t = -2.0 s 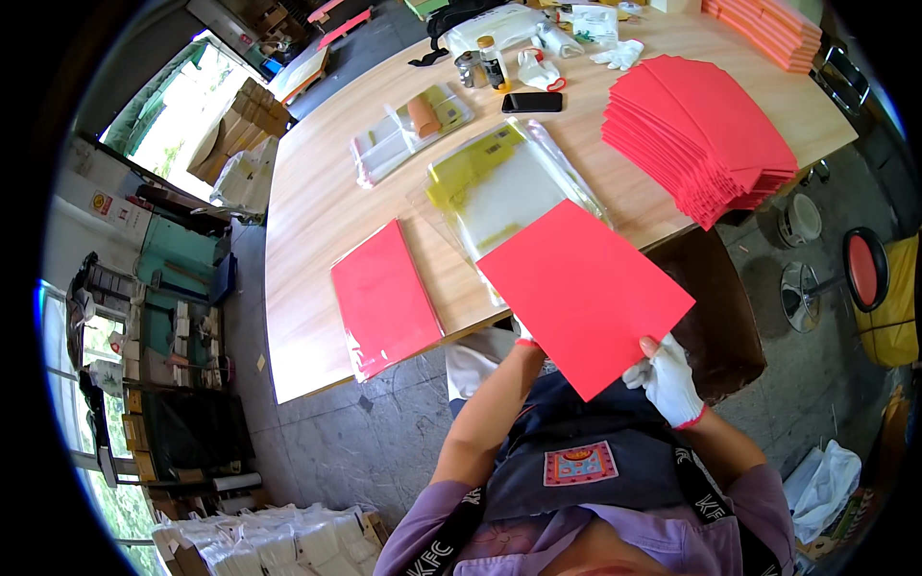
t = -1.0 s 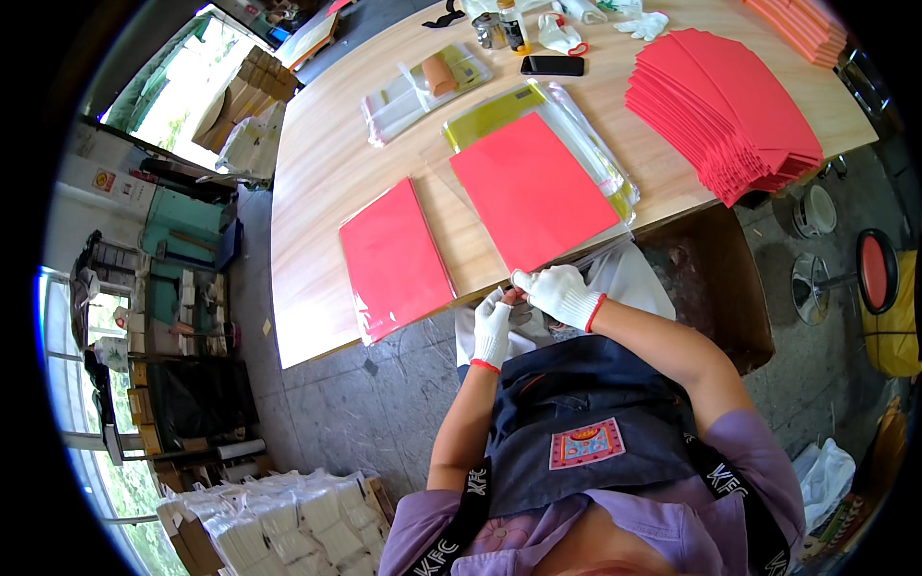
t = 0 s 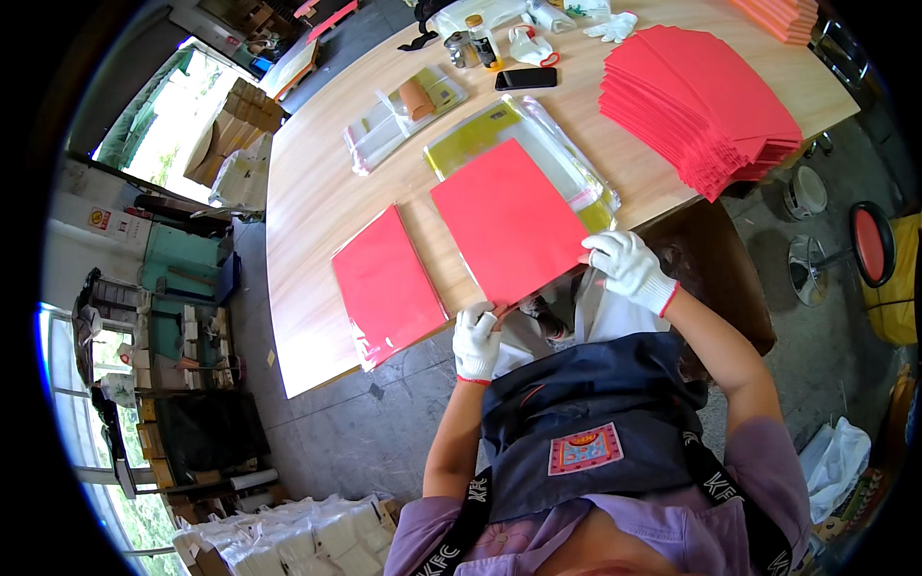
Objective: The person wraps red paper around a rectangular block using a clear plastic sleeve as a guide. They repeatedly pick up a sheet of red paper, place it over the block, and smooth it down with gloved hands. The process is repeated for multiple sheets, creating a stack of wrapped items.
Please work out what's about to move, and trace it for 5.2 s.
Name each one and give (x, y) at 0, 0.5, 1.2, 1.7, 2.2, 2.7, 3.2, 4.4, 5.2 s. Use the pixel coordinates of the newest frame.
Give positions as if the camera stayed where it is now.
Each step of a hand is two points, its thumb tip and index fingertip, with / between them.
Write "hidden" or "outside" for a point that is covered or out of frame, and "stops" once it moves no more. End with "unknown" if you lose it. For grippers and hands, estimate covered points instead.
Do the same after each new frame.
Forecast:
red paper sheet: (509, 219) (479, 257) (383, 286) stops
red paper sheet: hidden (707, 82) (707, 82) (715, 81) (719, 60) (614, 281) (598, 252) (511, 217) (511, 221)
clear plastic sleeve: (509, 219) (479, 257) (383, 286) stops
clear plastic sleeve: hidden hidden (512, 177) (512, 177) (512, 177) (509, 164) (500, 171) (508, 214) (511, 221)
left hand: (498, 316)/(492, 319) (451, 329)/(445, 314) (367, 361)/(349, 348) (383, 323)/(372, 309) (501, 257)/(502, 234) (485, 233)/(492, 223) (467, 238)/(475, 227) (550, 301)/(558, 296) (498, 321)/(502, 324)
right hand: (598, 279)/(594, 260) (567, 290)/(569, 294) (534, 307)/(527, 321) (781, 150)/(790, 144) (764, 95)/(765, 93) (703, 270)/(680, 264) (673, 292)/(665, 280) (569, 285)/(555, 285) (661, 230)/(656, 233)

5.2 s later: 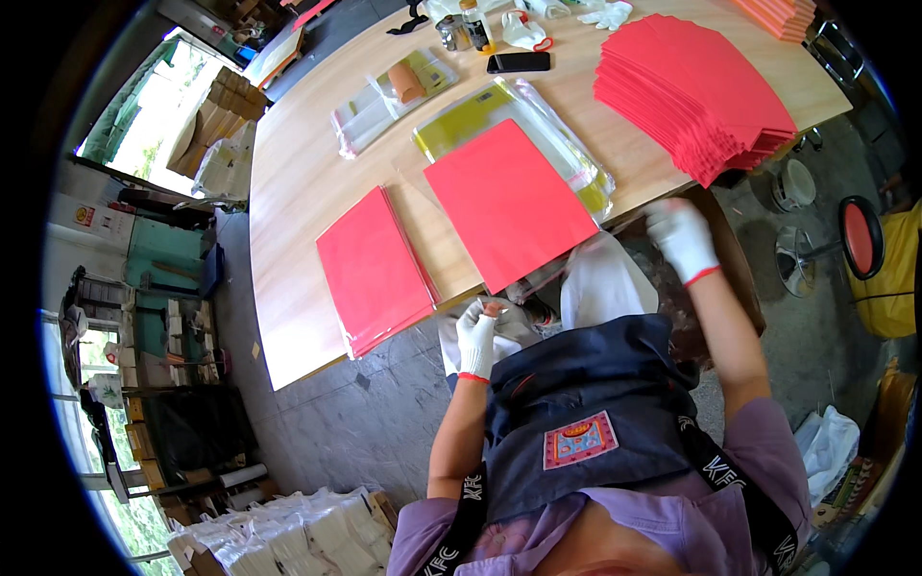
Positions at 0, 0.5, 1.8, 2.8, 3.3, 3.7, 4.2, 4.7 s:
red paper sheet: (509, 202) (512, 201) (378, 265) stops
red paper sheet: (706, 76) (706, 76) (706, 76) (708, 54) (607, 246) (597, 234) (602, 250) (591, 265)
clear plastic sleeve: (509, 202) (511, 201) (378, 265) stops
clear plastic sleeve: hidden hidden (506, 157) (506, 157) (504, 142) (502, 140) (498, 152) (490, 168)
left hand: (492, 304)/(496, 307) (498, 302)/(498, 296) (342, 352)/(322, 342) (498, 231)/(492, 218) (473, 215)/(479, 202) (471, 210)/(487, 195) (478, 237)/(482, 220) (509, 249)/(491, 234)
right hand: (658, 215)/(653, 219) (619, 270)/(604, 245) (599, 221)/(586, 211) (758, 93)/(756, 92) (681, 259)/(670, 255) (674, 268)/(665, 260) (680, 282)/(668, 278) (664, 306)/(650, 302)

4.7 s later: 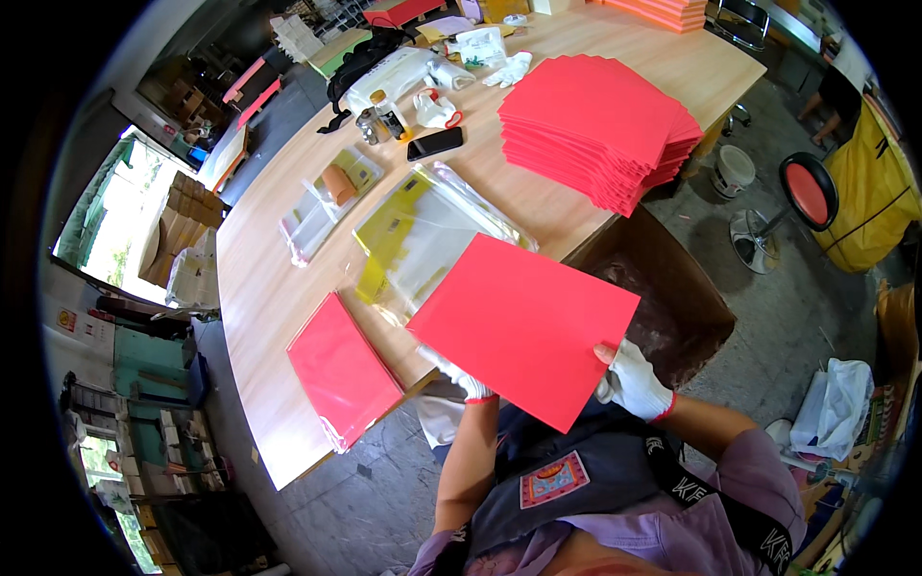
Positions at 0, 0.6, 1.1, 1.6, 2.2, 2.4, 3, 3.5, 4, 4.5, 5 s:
red paper sheet: (524, 328) (450, 276) (448, 274) (455, 284) (448, 302) (446, 309) (337, 365) stops
red paper sheet: (602, 107) (602, 107) (602, 107) (602, 107) (602, 107) (602, 107) (602, 107) (611, 106) (587, 95) (545, 284) (525, 290)
clear plastic sleeve: (418, 259) (446, 272) (447, 275) (454, 284) (448, 302) (445, 309) (337, 365) stops
left hand: (455, 328)/(436, 318) (501, 340)/(508, 335) (460, 367)/(468, 368) (457, 385)/(458, 386) (446, 384)/(438, 377) (433, 384)/(426, 371) (346, 436)/(333, 426) (338, 430)/(319, 417) (419, 334)/(414, 317) (420, 300)/(420, 290) (399, 305)/(404, 284)
right hand: (602, 345)/(590, 344) (521, 320)/(509, 321) (473, 365)/(473, 356) (663, 275)/(665, 271) (529, 315)/(541, 307) (532, 306)/(542, 315) (394, 374)/(403, 366) (665, 154)/(660, 159) (667, 95)/(658, 104) (632, 260)/(613, 258) (603, 308)/(596, 302)

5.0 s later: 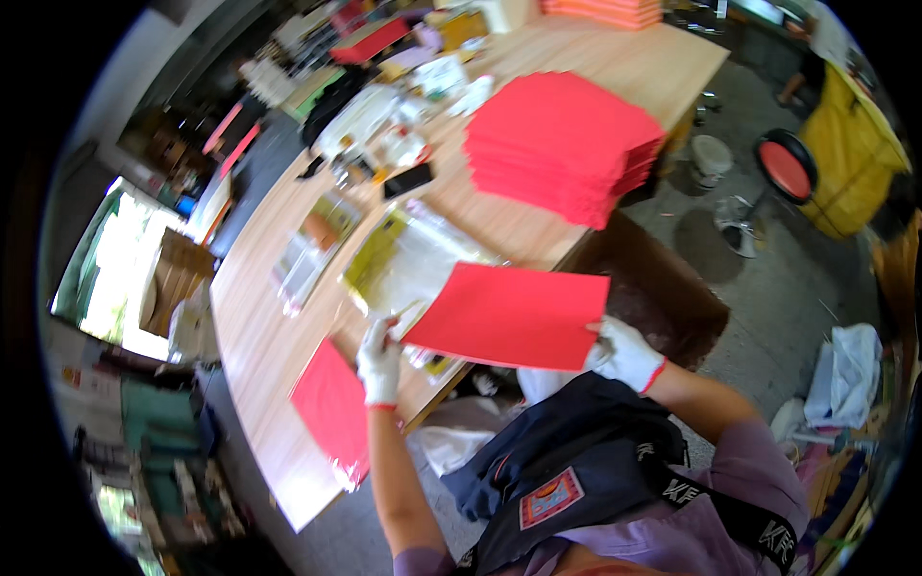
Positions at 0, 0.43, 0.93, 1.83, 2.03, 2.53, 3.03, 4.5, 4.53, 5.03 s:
red paper sheet: (510, 315) (511, 331) (468, 324) (427, 317) (430, 320) (430, 325) (431, 349) (329, 418) stops
red paper sheet: (566, 122) (566, 122) (566, 122) (566, 122) (566, 122) (566, 122) (566, 122) (579, 114) (576, 113) (565, 104)
clear plastic sleeve: (403, 271) (407, 275) (424, 292) (427, 316) (431, 320) (430, 325) (431, 349) (329, 418) stops
left hand: (390, 343)/(393, 323) (423, 347)/(394, 338) (508, 369)/(499, 357) (452, 400)/(462, 399) (450, 410)/(456, 411) (456, 411)/(453, 407) (430, 425)/(420, 415) (429, 480)/(419, 470) (427, 482)/(417, 473) (452, 399)/(439, 387)
right hand: (589, 323)/(582, 318) (576, 352)/(564, 347) (524, 356)/(514, 353) (471, 393)/(471, 387) (575, 277)/(574, 280) (569, 328)/(559, 312) (511, 344)/(519, 347) (640, 139)/(627, 149) (640, 134)/(627, 143) (630, 108)/(626, 114)

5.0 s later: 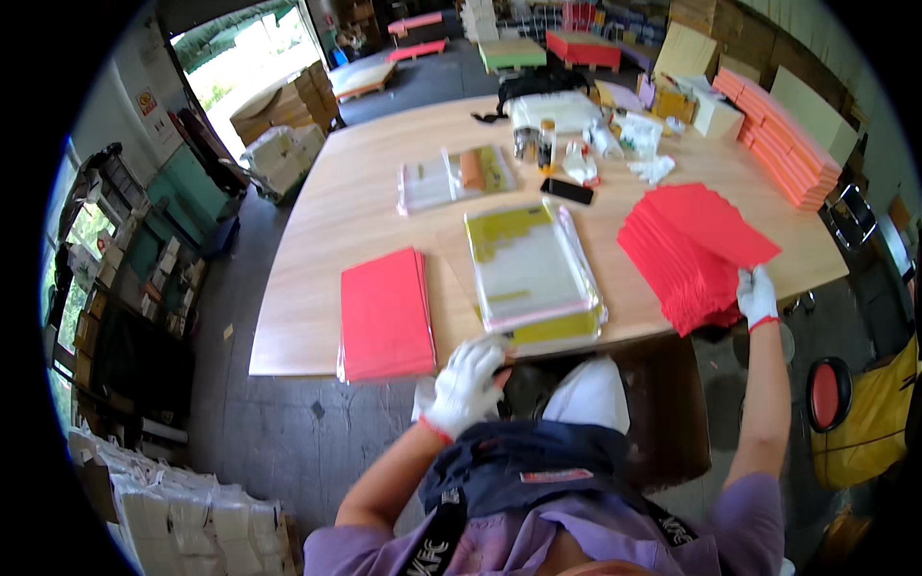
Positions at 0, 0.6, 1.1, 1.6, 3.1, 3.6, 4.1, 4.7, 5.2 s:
red paper sheet: (713, 226) (579, 338) (579, 338) (578, 338) (514, 299) (512, 305) (508, 316) (376, 312) (379, 313)
clear plastic sleeve: (524, 264) (512, 250) (514, 257) (508, 259) (514, 299) (512, 305) (508, 316) (376, 312) (379, 313)
left hand: (500, 372)/(500, 355) (493, 306)/(495, 294) (486, 294)/(497, 288) (515, 316)/(487, 288) (482, 377)/(488, 381) (482, 388)/(487, 376) (465, 376)/(461, 364) (337, 364)/(332, 351) (339, 365)/(325, 345)
right hand: (751, 263)/(746, 265) (655, 376)/(636, 361) (633, 393)/(627, 395) (617, 404)/(608, 397) (562, 364)/(563, 364) (616, 390)/(622, 378) (574, 357)/(576, 365) (428, 344)/(435, 351) (708, 300)/(696, 299)

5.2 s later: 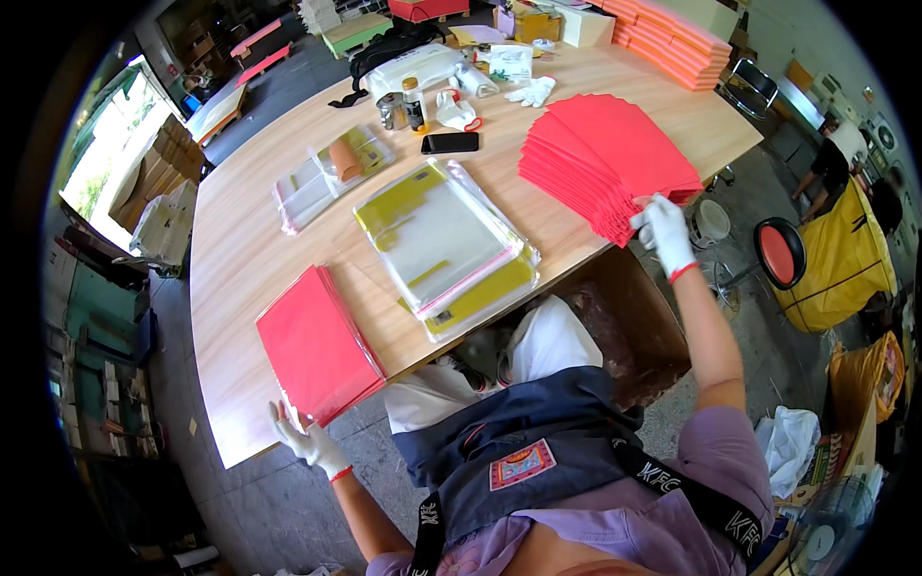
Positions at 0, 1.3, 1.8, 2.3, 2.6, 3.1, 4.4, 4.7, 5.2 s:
red paper sheet: (638, 147) (536, 298) (525, 298) (523, 317) (465, 279) (441, 271) (438, 297) (380, 323) (317, 346)
clear plastic sleeve: (432, 238) (425, 234) (424, 230) (424, 252) (450, 264) (441, 271) (438, 297) (380, 323) (317, 346)
left hand: (301, 416)/(278, 403) (406, 288)/(409, 281) (409, 283)/(419, 274) (477, 301)/(478, 289) (496, 335)/(499, 326) (452, 360)/(457, 359) (425, 371)/(417, 366) (361, 395)/(349, 379) (302, 428)/(284, 423)
right hand: (645, 206)/(632, 208) (611, 314)/(598, 304) (595, 328)/(588, 321) (589, 352)/(577, 346) (526, 320)/(515, 312) (468, 358)/(471, 350) (522, 310)/(530, 316) (466, 342)/(464, 342) (412, 341)/(418, 348)

